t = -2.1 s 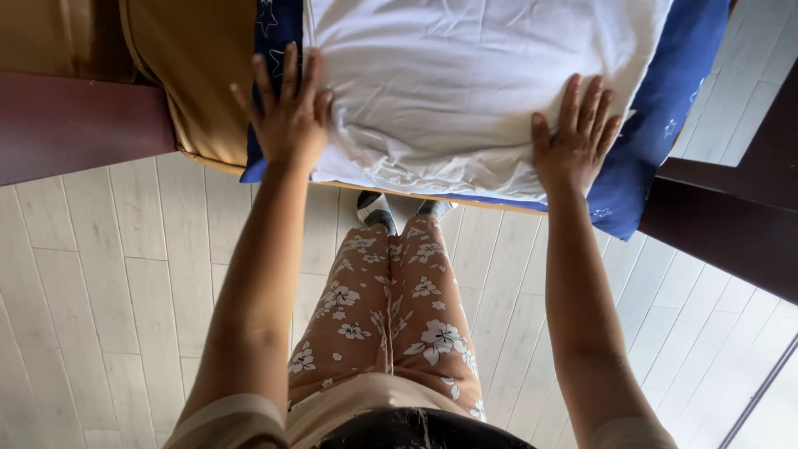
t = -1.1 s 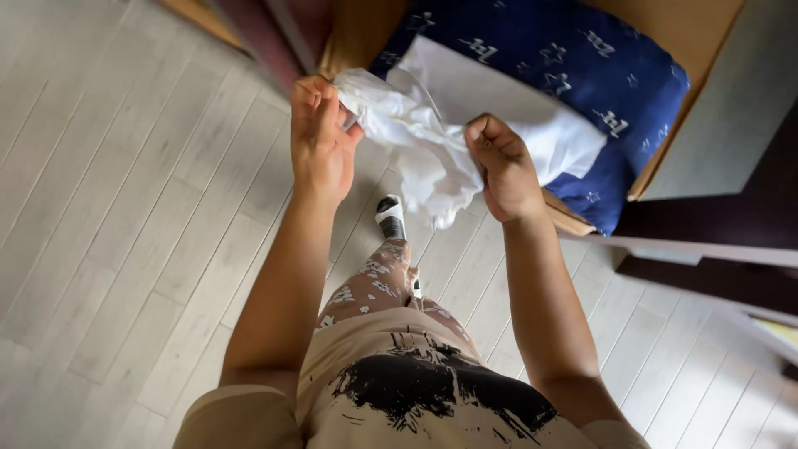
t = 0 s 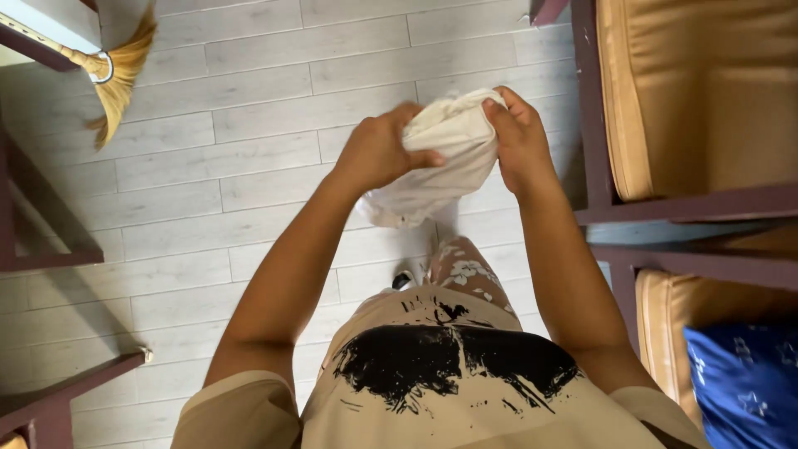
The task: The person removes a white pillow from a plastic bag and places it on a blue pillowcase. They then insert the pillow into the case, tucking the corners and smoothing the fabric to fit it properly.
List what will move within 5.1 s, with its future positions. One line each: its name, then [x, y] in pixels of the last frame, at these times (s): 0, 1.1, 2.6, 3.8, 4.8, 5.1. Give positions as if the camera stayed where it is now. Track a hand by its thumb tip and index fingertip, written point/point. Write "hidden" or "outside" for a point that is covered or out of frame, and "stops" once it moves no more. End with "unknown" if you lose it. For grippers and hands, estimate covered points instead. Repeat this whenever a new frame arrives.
white pillowcase: [439, 156] outside outside outside outside outside
left hand: [435, 146]/[423, 120] outside outside outside outside outside
right hand: [488, 103]/[479, 98] outside outside outside outside outside/[504, 4]

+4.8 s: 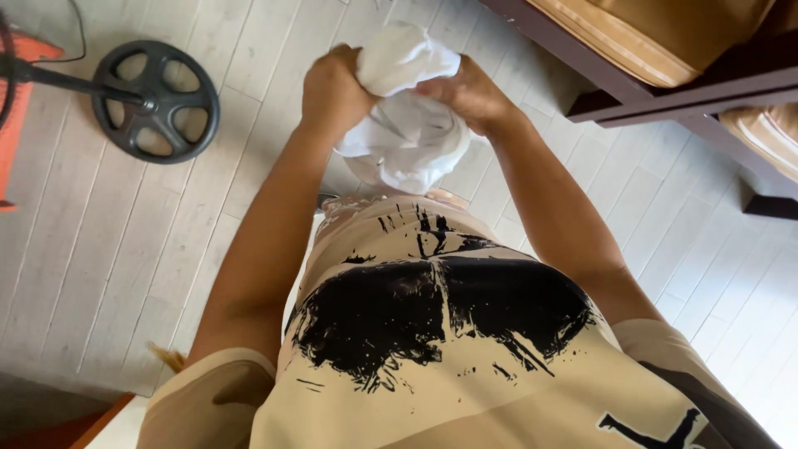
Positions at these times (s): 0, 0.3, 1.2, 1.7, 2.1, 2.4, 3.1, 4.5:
white pillowcase: [405, 110] [446, 123] [521, 114] [533, 123] [562, 166] [562, 174] [555, 184] [558, 171]
left hand: [384, 89]/[369, 66] [442, 126]/[436, 86] [524, 109]/[535, 94] [564, 128]/[588, 121] [493, 93]/[497, 82] [562, 96]/[573, 113] [537, 160]/[560, 149] [579, 140]/[585, 160]
right hand: [412, 94]/[411, 62] [459, 109]/[465, 87] [544, 116]/[545, 100] [554, 115]/[593, 110] [651, 173]/[646, 161] [599, 211]/[599, 211] [568, 202]/[573, 197] [539, 183]/[553, 178]

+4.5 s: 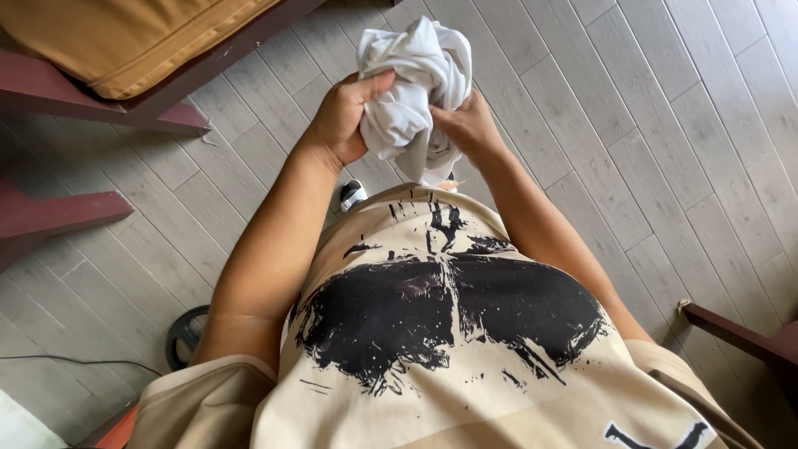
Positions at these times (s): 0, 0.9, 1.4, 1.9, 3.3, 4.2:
white pillowcase: [414, 94] [403, 107] [400, 99] [402, 99] [418, 108] [408, 98]
left hand: [385, 73]/[412, 69] [408, 121]/[421, 99] [369, 103]/[368, 82] [387, 115]/[400, 91] [405, 105]/[425, 96] [391, 115]/[387, 103]
right hand: [419, 112]/[427, 89] [406, 129]/[403, 116] [427, 113]/[443, 99] [421, 115]/[417, 103] [417, 115]/[416, 86] [415, 106]/[438, 97]

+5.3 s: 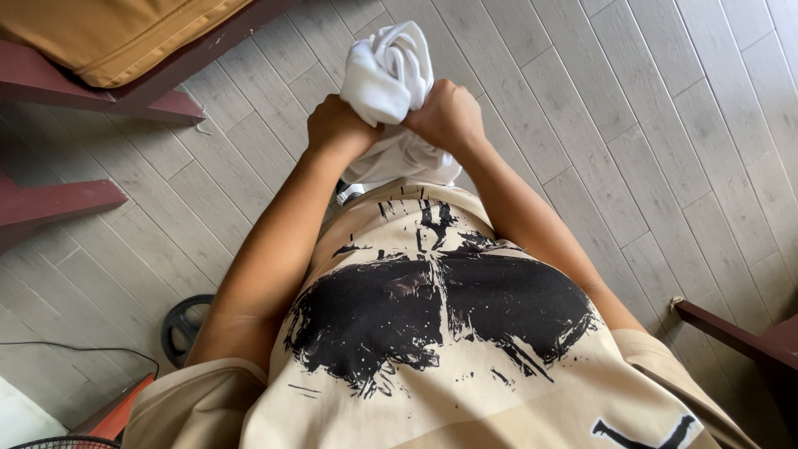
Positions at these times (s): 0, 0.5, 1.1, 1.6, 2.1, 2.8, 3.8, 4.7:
white pillowcase: [393, 97] [396, 93] [398, 93] [400, 91] [398, 89] [393, 85] [403, 85] [419, 121]
left hand: [388, 128]/[366, 110] [377, 100]/[386, 75] [391, 109]/[389, 84] [391, 119]/[392, 87] [390, 123]/[387, 90] [378, 116]/[378, 87] [403, 135]/[411, 93] [315, 123]/[309, 117]
right hand: [397, 116]/[433, 114] [407, 121]/[407, 96] [413, 114]/[419, 101] [409, 124]/[413, 98] [407, 124]/[414, 98] [410, 115]/[420, 102] [420, 107]/[415, 88] [521, 111]/[487, 89]

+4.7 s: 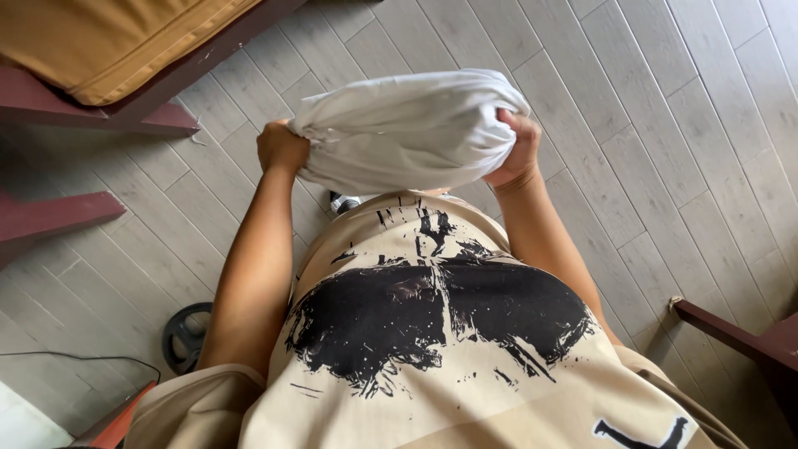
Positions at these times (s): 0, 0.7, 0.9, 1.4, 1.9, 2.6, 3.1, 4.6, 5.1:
white pillowcase: [405, 128] [469, 99] [486, 57] outside outside outside outside outside outside
left hand: [303, 132]/[298, 126] [372, 78]/[363, 76] [384, 31]/[379, 26] outside outside outside outside outside outside
right hand: [503, 118]/[469, 96] [584, 109]/[525, 83] [587, 75]/[584, 52] outside outside outside outside outside outside

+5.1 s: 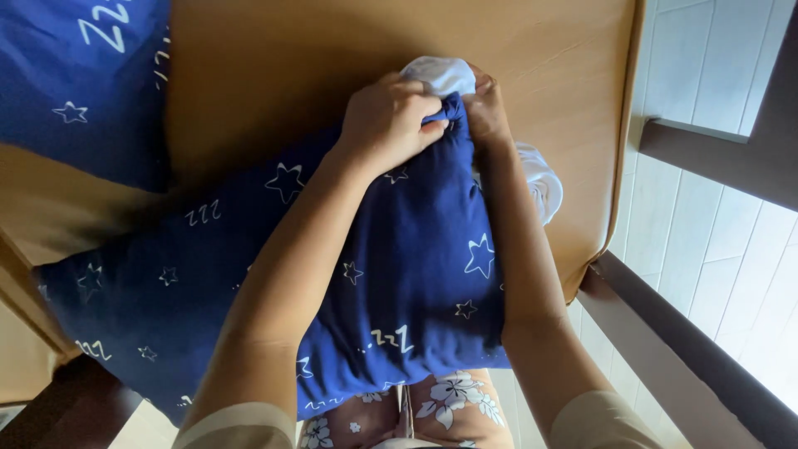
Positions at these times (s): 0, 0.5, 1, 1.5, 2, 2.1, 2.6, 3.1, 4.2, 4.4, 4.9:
white pillowcase: [446, 81] [445, 95] [456, 129] [437, 131] [453, 127] [465, 127] [507, 94] [523, 143] [526, 152] [538, 152] [492, 128]
blue star-patterned pillow: [324, 268] [332, 271] [327, 270] [324, 292] [314, 267] [302, 257] [339, 216] [310, 192] [333, 214] [345, 209] [316, 209]
left hand: [446, 127]/[430, 117] [439, 120]/[425, 75] [431, 90]/[418, 88] [372, 156]/[387, 135] [540, 349]/[564, 300] [527, 323]/[537, 293] [542, 197]/[577, 187] [544, 154]/[563, 137] [596, 186]/[605, 143] [601, 200]/[605, 151] [574, 251]/[589, 230]
right hand: [441, 94]/[435, 72] [441, 98]/[449, 82] [450, 112]/[444, 92] [457, 77]/[455, 81] [518, 197]/[563, 183] [532, 184]/[544, 173] [542, 189]/[549, 174] [563, 244]/[570, 230] [589, 232]/[573, 210] [609, 205]/[581, 196] [600, 190]/[575, 179]

